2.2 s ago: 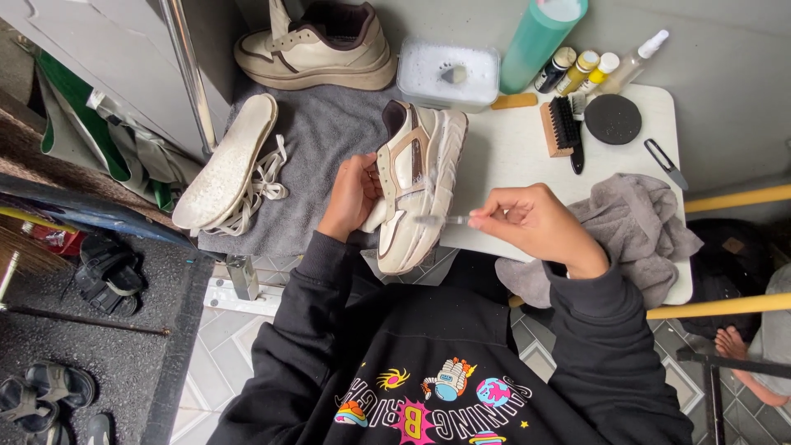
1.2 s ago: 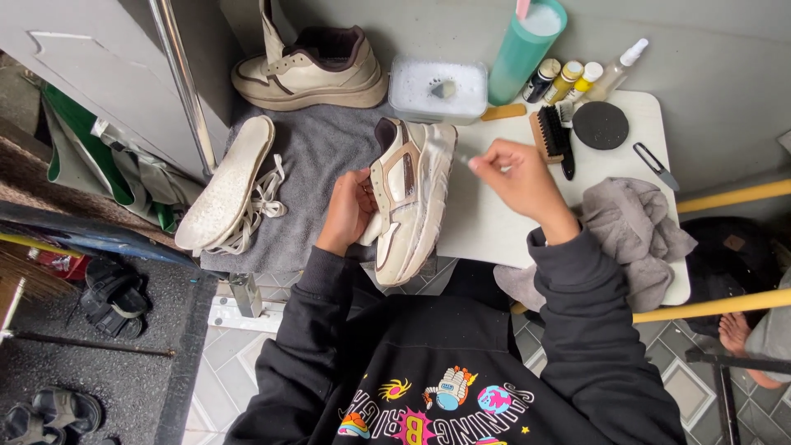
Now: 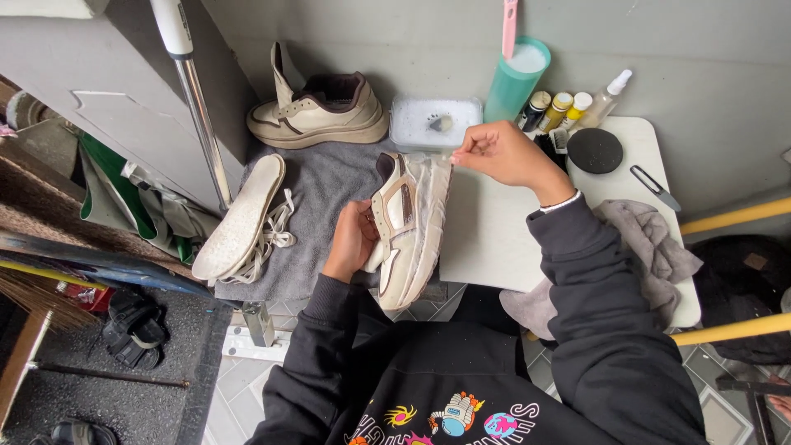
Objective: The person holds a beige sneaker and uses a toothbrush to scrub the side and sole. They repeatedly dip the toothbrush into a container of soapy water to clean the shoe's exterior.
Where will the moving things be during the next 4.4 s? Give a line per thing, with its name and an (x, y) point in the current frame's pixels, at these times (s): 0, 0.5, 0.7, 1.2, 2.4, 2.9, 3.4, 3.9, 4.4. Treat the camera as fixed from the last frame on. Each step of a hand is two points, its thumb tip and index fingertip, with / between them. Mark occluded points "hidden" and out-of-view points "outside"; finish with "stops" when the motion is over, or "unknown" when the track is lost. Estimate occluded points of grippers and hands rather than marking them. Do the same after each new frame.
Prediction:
clear and white toothbrush: (450, 159) (450, 158) (446, 161) (440, 169) (443, 156) (441, 173) (444, 160) (443, 175) (446, 169)
right hand: (453, 159)/(457, 161) (453, 164)/(457, 164) (450, 166)/(453, 169) (445, 172)/(446, 175) (449, 160)/(450, 163) (444, 175)/(446, 177) (449, 165)/(452, 164) (445, 180)/(449, 179) (451, 174)/(455, 174)

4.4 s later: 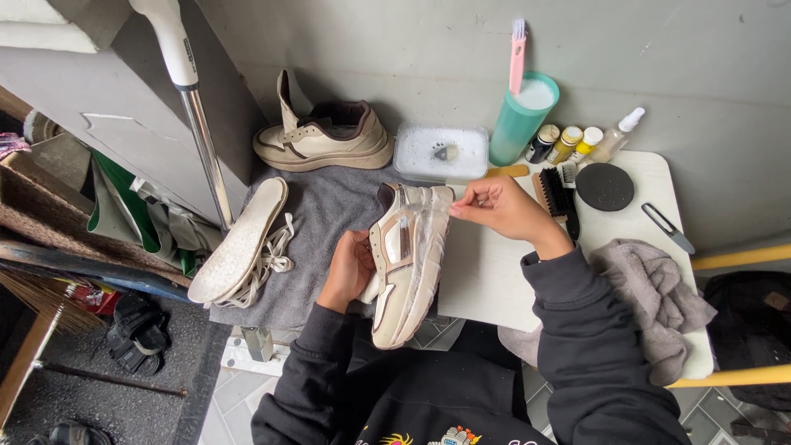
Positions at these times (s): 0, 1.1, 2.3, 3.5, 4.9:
clear and white toothbrush: (445, 206) (450, 213) (456, 219) (449, 213) (435, 241)
right hand: (449, 213)/(453, 212) (458, 215)/(463, 215) (465, 219)/(470, 219) (453, 217)/(458, 219) (442, 243)/(446, 244)

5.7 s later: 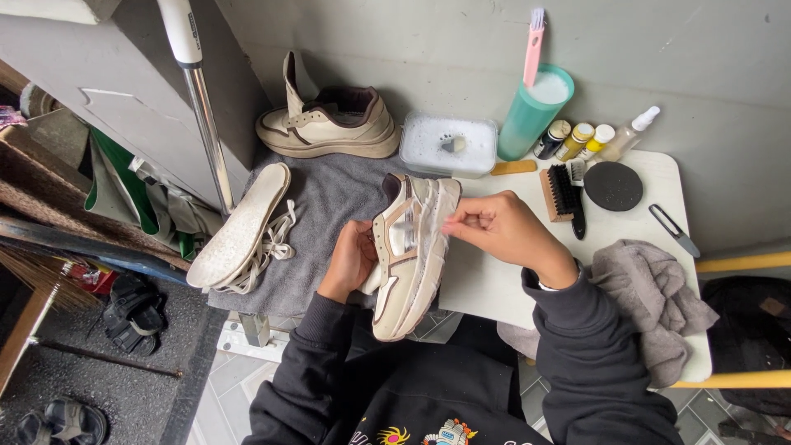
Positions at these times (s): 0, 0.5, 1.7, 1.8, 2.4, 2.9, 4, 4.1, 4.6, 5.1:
clear and white toothbrush: (436, 225) (434, 237) (425, 235) (426, 253) (440, 233) (447, 215) (451, 238) (450, 213) (455, 217) (464, 208)
right hand: (451, 228)/(453, 234) (448, 239)/(450, 245) (439, 236)/(441, 238) (440, 257)/(441, 260) (452, 237)/(457, 242) (456, 221)/(460, 224) (462, 239)/(466, 240) (461, 220)/(463, 220) (462, 221)/(465, 221) (475, 213)/(476, 211)

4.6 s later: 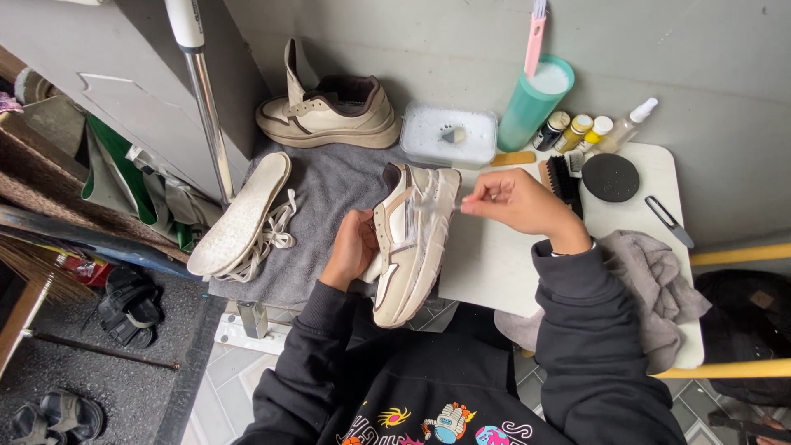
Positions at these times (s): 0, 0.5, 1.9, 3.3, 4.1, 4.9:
clear and white toothbrush: (455, 204) (464, 196) (479, 202) (471, 224) (475, 197) (452, 188)
right hand: (462, 208)/(465, 208) (474, 201)/(475, 199) (482, 210)/(489, 211) (483, 229)/(484, 226) (484, 203)/(487, 201) (462, 194)/(466, 194)

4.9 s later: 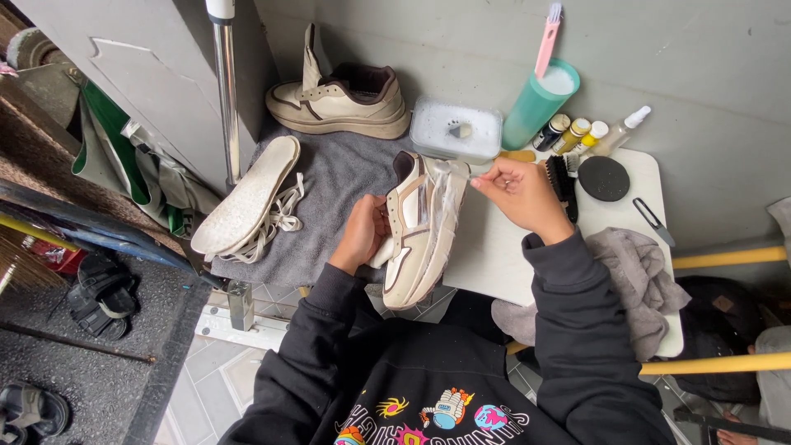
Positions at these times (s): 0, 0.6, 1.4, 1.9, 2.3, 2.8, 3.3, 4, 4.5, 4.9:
clear and white toothbrush: (467, 177) (457, 172) (461, 186) (456, 187) (439, 198) (443, 193) (443, 193) (480, 145) (488, 135) (488, 133)
left hand: (385, 198)/(396, 214) (386, 194)/(400, 209) (373, 190)/(386, 206) (367, 191)/(384, 204) (369, 195)/(397, 201) (368, 195)/(399, 206) (371, 181)/(393, 208) (371, 195)/(380, 205) stops
right hand: (477, 183)/(480, 183) (462, 178)/(465, 174) (465, 191)/(470, 190) (467, 192)/(473, 196) (454, 198)/(462, 203) (457, 196)/(463, 199) (454, 194)/(463, 200) (488, 151)/(489, 148) (500, 143)/(499, 147) (503, 139)/(505, 147)

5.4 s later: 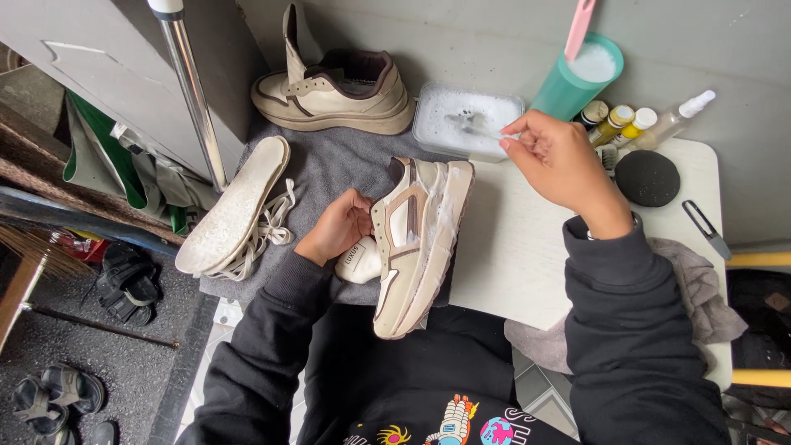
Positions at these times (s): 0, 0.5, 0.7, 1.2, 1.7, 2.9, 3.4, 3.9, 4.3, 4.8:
clear and white toothbrush: (497, 133) (451, 212) (453, 212) (458, 203) (447, 227) (443, 249) (435, 246) (413, 252) (407, 242) (407, 222)
right hand: (514, 146)/(510, 137) (473, 212)/(472, 216) (475, 211)/(474, 217) (480, 208)/(481, 210) (467, 227)/(464, 231) (462, 250)/(467, 256) (454, 249)/(450, 258) (430, 249)/(435, 259) (427, 240)/(427, 248) (424, 223)/(427, 227)

